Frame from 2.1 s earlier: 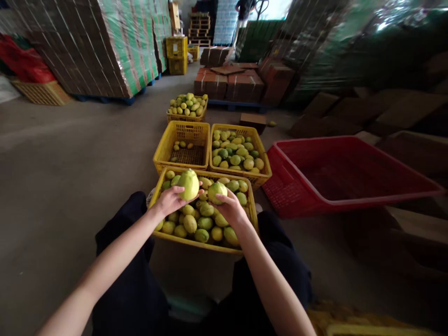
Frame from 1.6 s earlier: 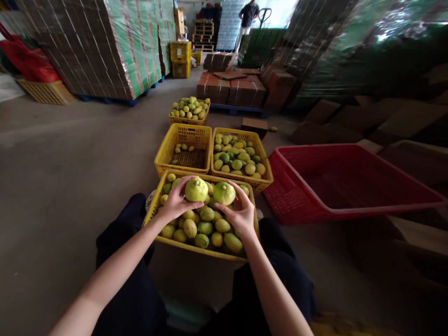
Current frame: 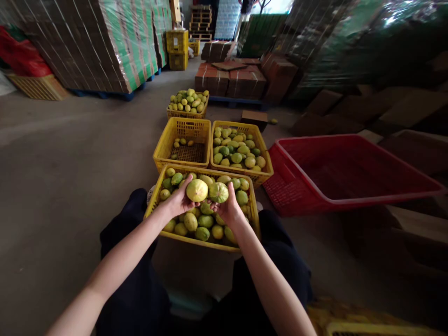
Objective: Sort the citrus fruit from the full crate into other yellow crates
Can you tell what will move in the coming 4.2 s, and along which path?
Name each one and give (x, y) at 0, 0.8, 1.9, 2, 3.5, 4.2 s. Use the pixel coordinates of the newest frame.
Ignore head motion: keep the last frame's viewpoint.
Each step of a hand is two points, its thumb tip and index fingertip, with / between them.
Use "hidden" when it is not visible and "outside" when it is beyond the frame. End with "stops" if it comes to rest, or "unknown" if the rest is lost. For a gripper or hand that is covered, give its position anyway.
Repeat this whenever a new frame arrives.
large yellow-green citrus fruit: (197, 190) (196, 180) (187, 189) (187, 189) (191, 207) (209, 197)
bumpy green citrus fruit: (218, 192) (221, 186) (220, 198) (218, 196) hidden (189, 194)
left hand: (196, 173)/(205, 186) (187, 175)/(193, 174) (182, 181)/(190, 176) (180, 179)/(187, 175) unknown
right hand: (227, 180)/(211, 195) (231, 184)/(220, 183) (227, 180)/(219, 188) (224, 182)/(218, 187) (181, 217)/(188, 194) (203, 200)/(210, 187)

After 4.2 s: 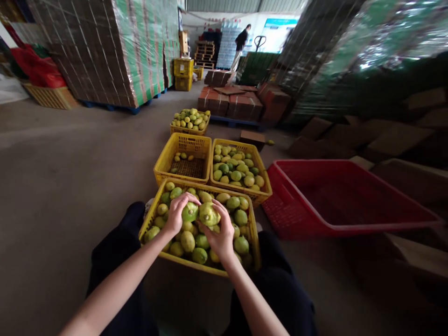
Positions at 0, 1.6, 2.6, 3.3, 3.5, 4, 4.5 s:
large yellow-green citrus fruit: (209, 216) (203, 218) (219, 208) (213, 216) (214, 215) (214, 216) (217, 217)
bumpy green citrus fruit: (189, 212) (187, 206) (183, 200) (188, 201) stops
left hand: (187, 197)/(190, 203) (184, 196)/(188, 193) (179, 190)/(185, 191) (185, 189)/(192, 191) (186, 189)/(192, 192) (183, 187)/(188, 187) unknown
right hand: (202, 219)/(210, 206) (202, 207)/(203, 211) (222, 206)/(219, 203) (216, 204)/(211, 205) (216, 204)/(213, 205) (218, 203)/(213, 203) (222, 208)/(218, 206)

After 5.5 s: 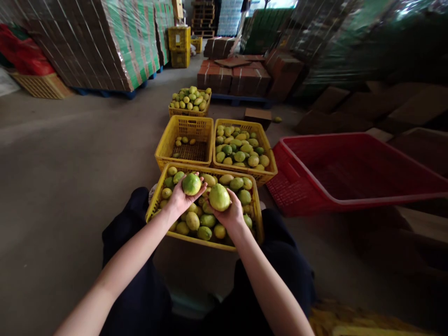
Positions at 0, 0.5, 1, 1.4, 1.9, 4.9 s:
large yellow-green citrus fruit: (219, 198) (220, 198) (223, 190) (226, 188) (226, 191) (247, 147)
bumpy green citrus fruit: (191, 185) (193, 184) (200, 185) (207, 221) (206, 210) hidden
left hand: (186, 176)/(196, 172) (187, 179)/(195, 175) (205, 190)/(203, 176) (205, 199)/(206, 196) (215, 208)/(206, 203) (183, 206)/(185, 203)
right hand: (224, 189)/(219, 187) (223, 188)/(217, 188) (210, 193)/(225, 183) (214, 188)/(230, 184) (216, 188)/(232, 184) (241, 149)/(249, 146)

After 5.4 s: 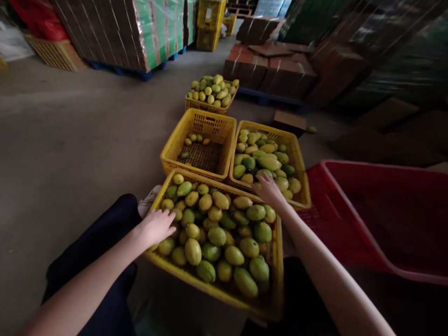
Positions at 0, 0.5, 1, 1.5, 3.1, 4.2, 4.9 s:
yellow citrus fruit: hidden hidden (215, 221) (258, 265) (228, 241) (227, 237) (225, 240)
left hand: (175, 225)/(175, 217) (165, 219)/(165, 211) (165, 211)/(163, 207) (192, 197)/(188, 185) (193, 207)/(198, 210) (193, 209)/(201, 209) (195, 212)/(201, 216)
right hand: (252, 184)/(254, 177) (190, 199)/(186, 193) (216, 222)/(221, 214) (259, 248)/(254, 246) (227, 217)/(227, 224) (228, 220)/(227, 221) (226, 225)/(224, 229)

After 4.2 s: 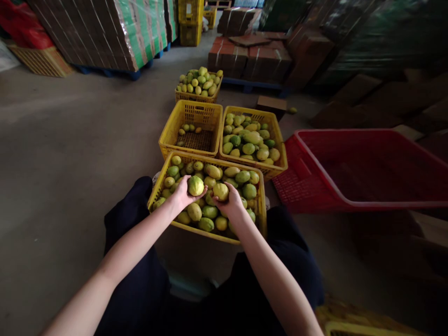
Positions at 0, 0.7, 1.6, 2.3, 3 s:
yellow citrus fruit: (221, 192) (218, 192) (221, 183) (213, 189) (213, 189)
left hand: (192, 175)/(198, 175) (194, 177)/(199, 179) (190, 161)/(199, 165) (189, 169)/(195, 179) (191, 165)/(201, 178)
right hand: (220, 179)/(220, 181) (218, 181)/(217, 184) (210, 185)/(227, 181) (200, 198)/(216, 186) (203, 196)/(209, 183)

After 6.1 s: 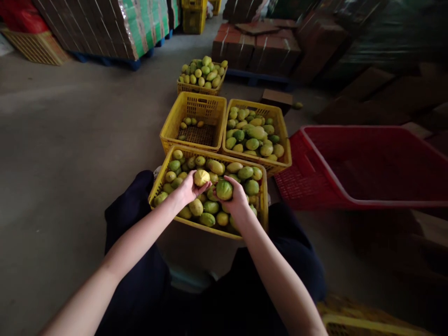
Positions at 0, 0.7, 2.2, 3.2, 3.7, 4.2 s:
yellow citrus fruit: (201, 178) (205, 182) (212, 166) (209, 169) (200, 168) hidden
green citrus fruit with yellow patch: (224, 190) (227, 188) (233, 168) (228, 178) (214, 185) (226, 184)
left hand: (198, 170)/(205, 172) (201, 174)/(207, 174) (212, 168)/(209, 154) (201, 162)/(207, 155) (200, 157)/(204, 158) unknown
right hand: (221, 173)/(224, 179) (227, 176)/(226, 176) (224, 177)/(239, 162) (223, 188)/(236, 169) (212, 191)/(221, 175) (229, 172)/(227, 173)

